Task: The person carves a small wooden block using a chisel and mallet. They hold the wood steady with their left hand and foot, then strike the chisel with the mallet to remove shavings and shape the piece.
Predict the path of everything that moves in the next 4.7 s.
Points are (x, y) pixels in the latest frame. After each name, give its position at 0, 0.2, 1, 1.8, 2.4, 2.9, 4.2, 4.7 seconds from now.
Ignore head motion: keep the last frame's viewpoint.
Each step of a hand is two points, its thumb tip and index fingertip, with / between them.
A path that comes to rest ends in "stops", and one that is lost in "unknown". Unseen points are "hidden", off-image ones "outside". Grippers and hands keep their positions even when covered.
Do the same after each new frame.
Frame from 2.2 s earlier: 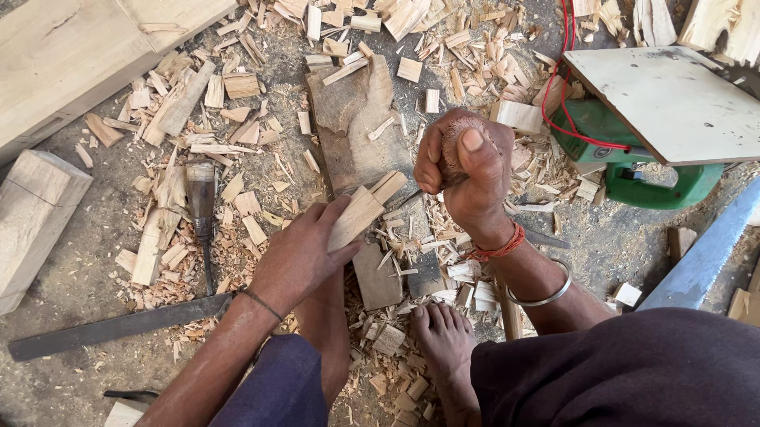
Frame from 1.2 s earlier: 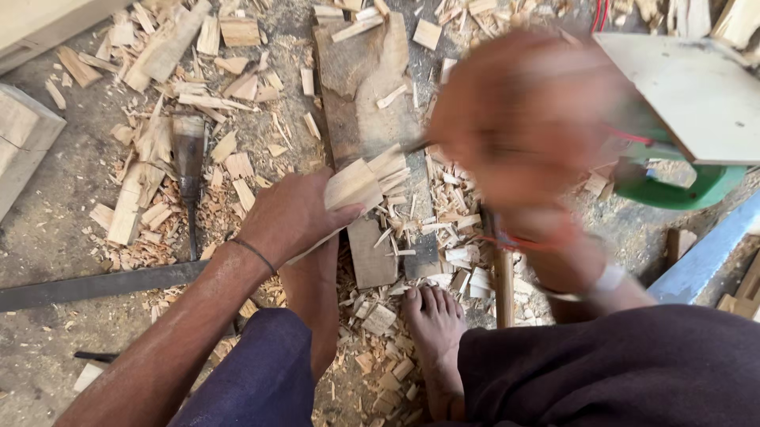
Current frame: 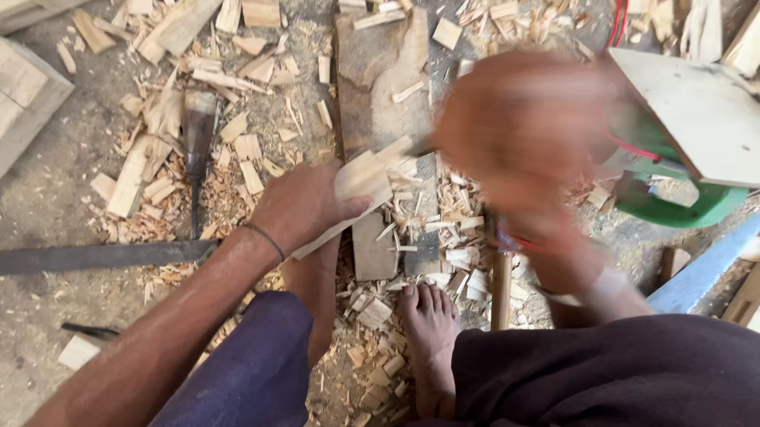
chisel with round wooden handle: (481, 128) (499, 126) (514, 122) (516, 125) (485, 131) (517, 127) (465, 128) (541, 131)
right hand: (497, 118)/(465, 143) (565, 111)/(491, 134) (586, 151)/(482, 130) (557, 154)/(490, 153) (534, 140)/(476, 154) (531, 108)/(465, 153) (522, 92)/(480, 136) (525, 112)/(463, 146)

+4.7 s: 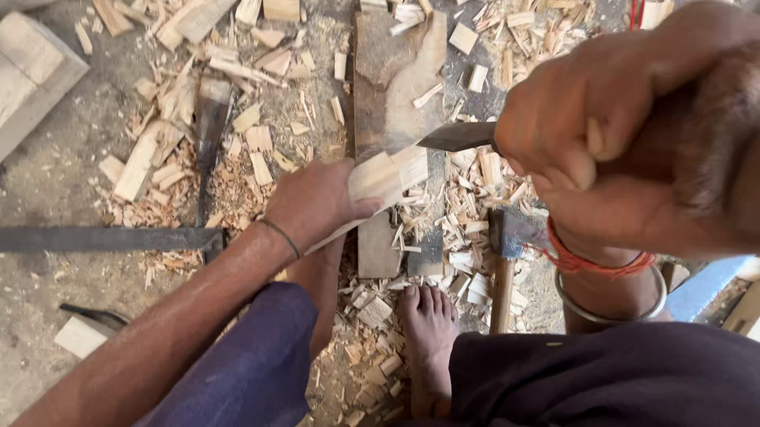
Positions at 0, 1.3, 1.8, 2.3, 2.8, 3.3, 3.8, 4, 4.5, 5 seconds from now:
small wooden block with split tenon: (374, 185) (382, 179) (385, 178) (388, 176) (352, 205) (363, 228) (361, 209) (339, 154) (332, 151) (340, 162)
chisel with round wooden handle: (558, 136) (453, 155) (519, 141) (469, 153) (479, 164) (477, 159) (474, 164) (482, 160) stops
left hand: (383, 207)/(351, 187) (387, 205)/(365, 176) (392, 206)/(367, 181) (388, 204)/(365, 182) (357, 230)/(335, 186) (345, 256)/(340, 196) (343, 236)/(338, 184) (329, 185)/(308, 146) (316, 190)/(290, 152) (320, 205)/(304, 161)
right hand: (545, 116)/(478, 147) (528, 134)/(482, 166) (526, 149)/(473, 155) (503, 129)/(495, 165) (517, 148)/(475, 157) (518, 143)/(473, 153) (520, 151)/(479, 155) (541, 142)/(508, 161) (529, 137)/(487, 147) (527, 135)/(484, 148)

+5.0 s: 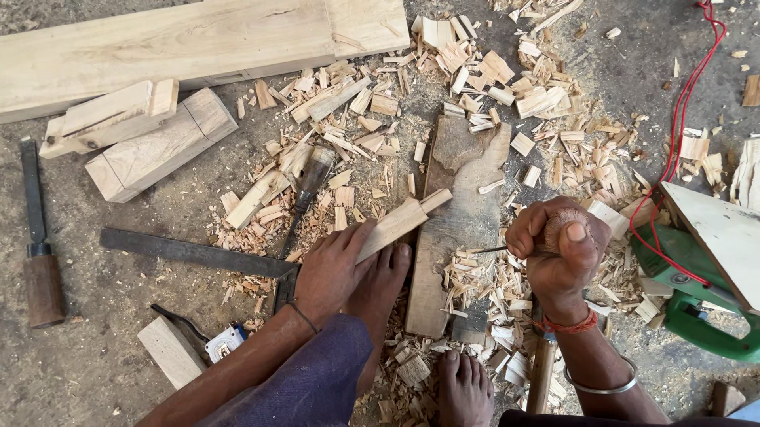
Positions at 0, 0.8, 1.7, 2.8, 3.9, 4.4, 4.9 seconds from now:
small wooden block with split tenon: (393, 225) (401, 225) (119, 94) (145, 83) stops
chisel with round wooden handle: (534, 241) (538, 238) (536, 238) (563, 257) outside outside (610, 211)
small wooden block with rough tenons: (109, 117) (109, 117) (109, 117) (405, 181) (399, 203) (412, 205) (419, 221)
left hand: (374, 259)/(368, 219) (379, 261)/(371, 226) (393, 299)/(406, 244) (388, 209)/(396, 175) (400, 191)/(406, 180) (407, 195)/(414, 188) (603, 246)/(634, 146)
right hand: (577, 226)/(535, 232) (589, 219)/(552, 233) (582, 219)/(549, 226) (650, 225)/(592, 230) outside outside (696, 205)/(652, 193)

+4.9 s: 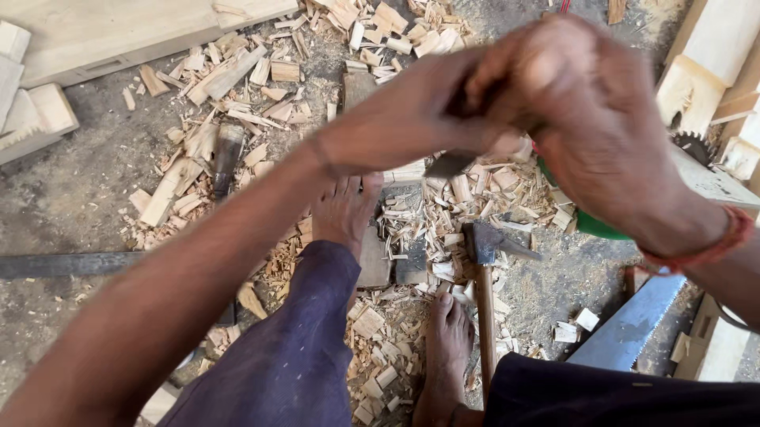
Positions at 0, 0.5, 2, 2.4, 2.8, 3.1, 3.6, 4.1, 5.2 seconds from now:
chisel with round wooden handle: (493, 119) (449, 71) (472, 101) (421, 78) (448, 76) (448, 78) (467, 73) (464, 98) (456, 91)
iron adze hammer with wooden handle: (486, 282) (486, 281) (690, 123) (575, 146) (622, 112) (624, 117) (727, 168) (679, 118) (620, 141)
left hand: (488, 149)/(507, 59) (501, 93)/(480, 76) (499, 128)/(483, 109) (471, 92)/(446, 70) (493, 98)/(472, 72) (488, 101)/(470, 83) (507, 109)/(488, 80) (491, 129)/(476, 117) (482, 117)/(474, 103)
right hand: (550, 91)/(523, 95) (477, 297)/(487, 294) (596, 50)/(591, 85) (552, 137)/(571, 178) (604, 100)/(610, 155) (605, 100)/(607, 155) (690, 53)/(678, 122) (617, 73)/(617, 113) (594, 121)/(597, 182)

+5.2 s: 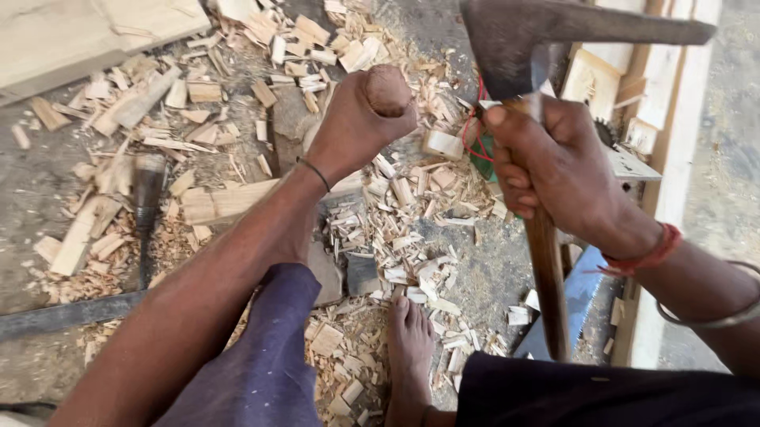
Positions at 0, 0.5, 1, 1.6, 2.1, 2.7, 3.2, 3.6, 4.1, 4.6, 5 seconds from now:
chisel with round wooden handle: (385, 98) (365, 67) (361, 85) (398, 95) (398, 99) (400, 98) (399, 105) (385, 130) (445, 106) (344, 86) (376, 80)
iron adze hammer with wooden handle: (525, 136) (562, 124) (549, 127) (547, 126) (545, 122) (576, 110) (575, 103) (481, 143) (579, 104) (548, 112) (548, 110)
left hand: (412, 121)/(403, 108) (396, 54)/(387, 50) (398, 102)/(375, 73) (433, 120)/(401, 67) (425, 121)/(407, 98) (430, 130)/(420, 102) (425, 134)/(415, 121) (423, 144)/(420, 123) (456, 92)/(468, 69) (387, 82)/(374, 77) (413, 99)/(404, 69)
right hand: (507, 118)/(519, 174) (538, 97)/(537, 143) (529, 97)/(534, 147) (523, 96)/(527, 147) (528, 94)/(537, 154) (529, 95)/(524, 129) (524, 87)/(517, 127) (448, 154)/(467, 171) (555, 75)/(554, 136) (527, 78)/(538, 144) (528, 80)/(533, 146)

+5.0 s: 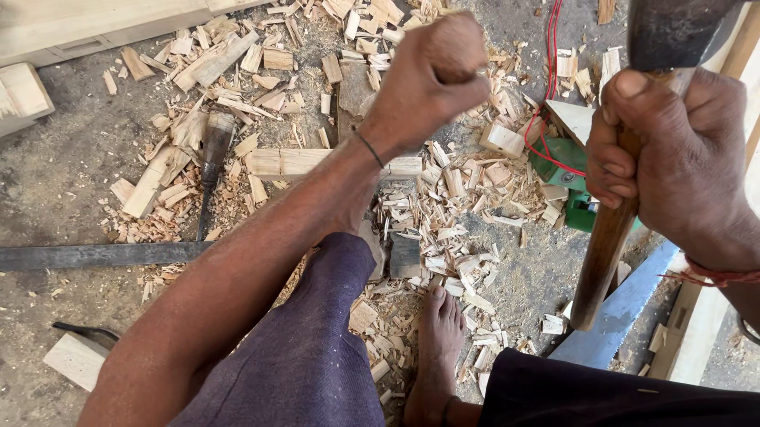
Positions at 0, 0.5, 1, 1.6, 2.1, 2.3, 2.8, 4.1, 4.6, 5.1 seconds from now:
chisel with round wooden handle: (449, 64) (427, 65) (435, 64) (458, 80) (460, 97) (433, 116) (442, 76) (422, 104) (380, 127) (380, 121)
iron adze hammer with wooden handle: (644, 113) (637, 116) (634, 117) (678, 114) (688, 120) (531, 141) (629, 102) (644, 69) (504, 94) (544, 140)
left hand: (485, 88)/(479, 56) (473, 88)/(463, 60) (476, 84)/(467, 56) (484, 113)/(474, 90) (478, 126)/(475, 101) (465, 138)/(470, 118) (489, 70)/(480, 76) (457, 127)/(428, 120) (439, 117)/(425, 112) (443, 117)/(430, 101)
right hand: (629, 78)/(617, 149) (615, 89)/(613, 154) (615, 97)/(613, 156) (575, 99)/(568, 142) (602, 83)/(571, 76) (494, 149)/(489, 119) (603, 87)/(608, 158) (539, 111)/(526, 132) (473, 139)/(461, 127) (485, 130)/(479, 174)

